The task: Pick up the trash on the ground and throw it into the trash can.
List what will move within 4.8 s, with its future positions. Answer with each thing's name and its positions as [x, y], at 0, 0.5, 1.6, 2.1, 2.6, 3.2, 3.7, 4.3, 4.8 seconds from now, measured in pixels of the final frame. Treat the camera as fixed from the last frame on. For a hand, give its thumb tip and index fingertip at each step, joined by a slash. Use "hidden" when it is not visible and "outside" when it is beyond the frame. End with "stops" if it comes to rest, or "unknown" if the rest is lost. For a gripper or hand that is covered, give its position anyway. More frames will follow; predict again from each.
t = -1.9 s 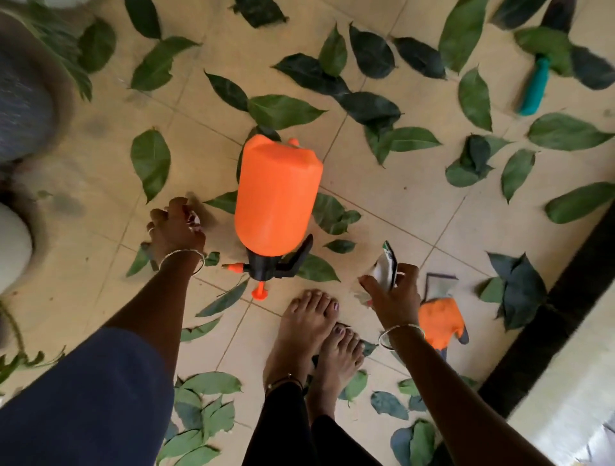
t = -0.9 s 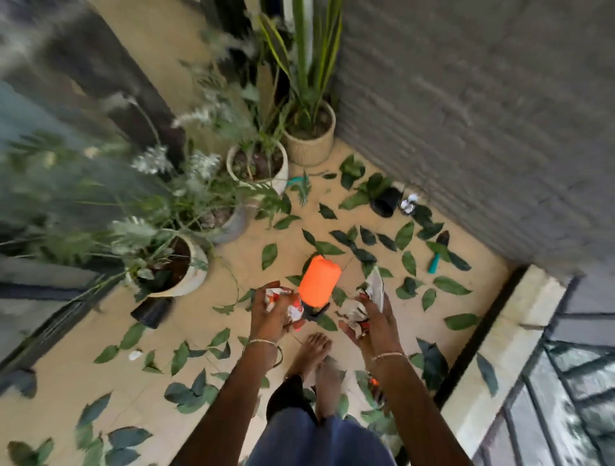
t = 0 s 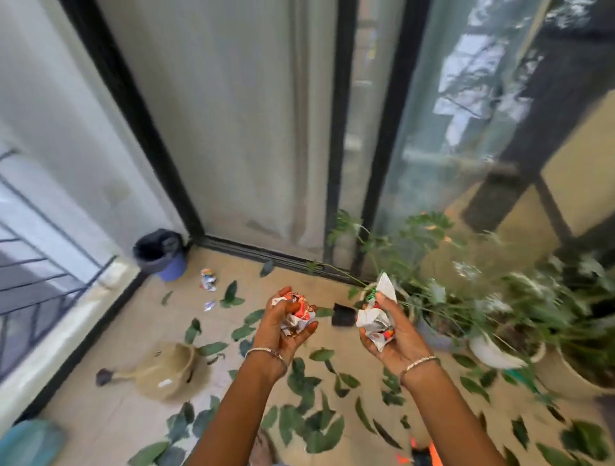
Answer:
red and white crumpled paper: [297, 313] [172, 287] [137, 252] [148, 268] [159, 261] [169, 256] [169, 256] [169, 256] hidden
crumpled white printed paper: [377, 313] [259, 265] [183, 226] [173, 251] [164, 260] [164, 260] [164, 260] [164, 260] hidden
multicoloured crumpled paper: [209, 280] [209, 280] [209, 280] [209, 280] [209, 280] [209, 280] [209, 282] [180, 248] [152, 252]
small purple and white paper scrap: [209, 306] [209, 306] [209, 306] [209, 306] [209, 306] [209, 306] [211, 300] [171, 289] [149, 288]
left hand: [295, 303]/[296, 291] [150, 258]/[142, 252] [115, 211]/[107, 209] [131, 234]/[123, 237] [142, 233]/[139, 240] [193, 289]/[190, 295] [208, 301]/[202, 303] [169, 288]/[170, 289] [152, 283]/[152, 282]
right hand: [373, 296]/[373, 302] [217, 243]/[225, 247] [151, 192]/[149, 193] [146, 228]/[141, 226] [185, 252]/[186, 255] [197, 264]/[200, 261] [208, 280]/[210, 274] [178, 248]/[178, 241] [154, 251]/[155, 240]

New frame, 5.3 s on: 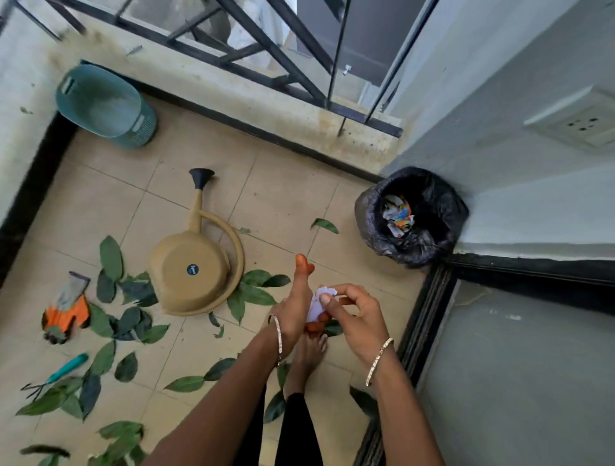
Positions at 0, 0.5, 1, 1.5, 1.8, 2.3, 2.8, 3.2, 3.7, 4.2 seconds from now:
small purple and white paper scrap: [321, 302] [394, 210] hidden hidden hidden hidden hidden hidden hidden hidden
left hand: [305, 254]/[318, 268] [303, 275]/[313, 293] [173, 356]/[195, 362] outside outside outside outside outside outside outside
right hand: [323, 296]/[322, 292] [409, 241]/[411, 241] [263, 354]/[255, 351] outside outside outside outside outside outside outside

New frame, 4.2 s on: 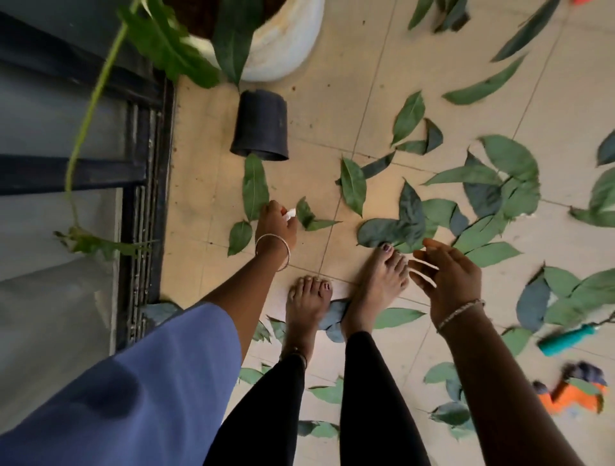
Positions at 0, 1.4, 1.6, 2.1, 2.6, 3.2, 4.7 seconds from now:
small white paper scrap: [290, 214] hidden hidden hidden hidden outside hidden

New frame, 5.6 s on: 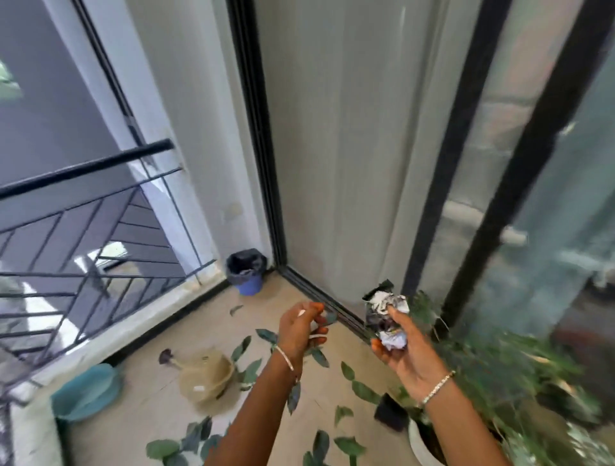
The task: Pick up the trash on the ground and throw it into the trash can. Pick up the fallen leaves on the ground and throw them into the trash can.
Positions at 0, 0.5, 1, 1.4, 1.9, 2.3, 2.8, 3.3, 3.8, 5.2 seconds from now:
small white paper scrap: [302, 312] [253, 256] [230, 229] [215, 215] [213, 230] [222, 250] hidden hidden hidden hidden
black and white crumpled paper: [386, 315] [314, 244] [279, 220] [256, 211] [250, 236] [238, 263] [238, 263] [238, 263] hidden hidden
left hand: [317, 312]/[324, 311] [264, 251]/[268, 251] [240, 224]/[243, 225] [223, 212]/[224, 212] [220, 226]/[221, 227] [226, 248]/[226, 246] [229, 258]/[231, 260] [221, 245]/[219, 246] [186, 215]/[187, 215] [232, 304]/[228, 302]
right hand: [385, 311]/[379, 311] [311, 233]/[306, 239] [274, 206]/[273, 211] [249, 196]/[249, 201] [240, 223]/[242, 226] [240, 248]/[243, 252] [263, 267]/[264, 268] [236, 238]/[234, 238] [201, 202]/[198, 201] [185, 289]/[186, 294]

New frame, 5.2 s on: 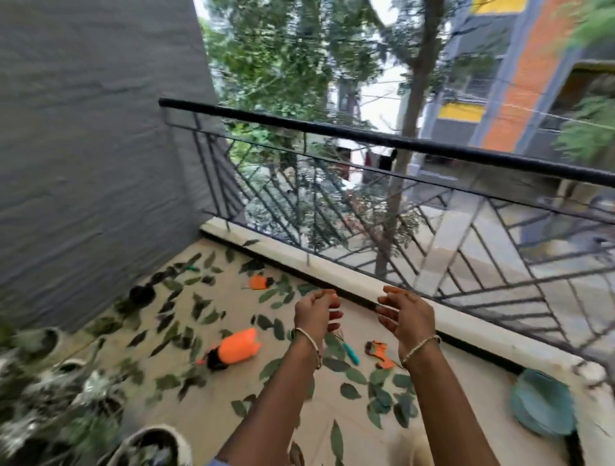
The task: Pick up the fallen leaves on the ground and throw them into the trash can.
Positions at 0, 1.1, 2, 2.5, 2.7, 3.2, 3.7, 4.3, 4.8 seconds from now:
bunch of green leaves: hidden hidden hidden hidden hidden [178, 259] [186, 259] [175, 263] [170, 271]
bunch of dark green leaves: hidden hidden hidden hidden hidden [190, 258] [199, 251] [208, 259] [204, 258]
left hand: [331, 296]/[335, 294] [208, 203]/[207, 202] [149, 197]/[150, 196] [147, 228]/[146, 226] [155, 244]/[155, 244] [173, 265]/[169, 268] [194, 262]/[186, 260] [179, 270]/[176, 265] [178, 271]/[169, 276]
right hand: [391, 296]/[382, 289] [243, 191]/[238, 191] [172, 177]/[169, 179] [172, 213]/[170, 214] [179, 233]/[178, 235] [195, 257]/[189, 255] [200, 252]/[201, 252] [205, 266]/[208, 257] [202, 258]/[203, 259]

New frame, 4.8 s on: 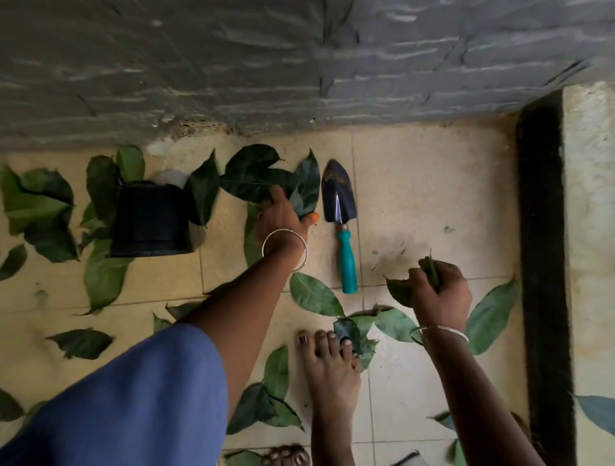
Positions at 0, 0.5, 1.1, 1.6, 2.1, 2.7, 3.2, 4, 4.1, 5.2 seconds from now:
bunch of green leaves: [293, 200] [284, 253] hidden hidden hidden hidden hidden hidden hidden outside
bunch of dark green leaves: [419, 281] [436, 319] hidden hidden hidden hidden hidden hidden hidden outside
left hand: [316, 213]/[283, 195] [298, 273]/[309, 275] unknown
right hand: [415, 270]/[414, 272] [433, 299]/[426, 286] unknown

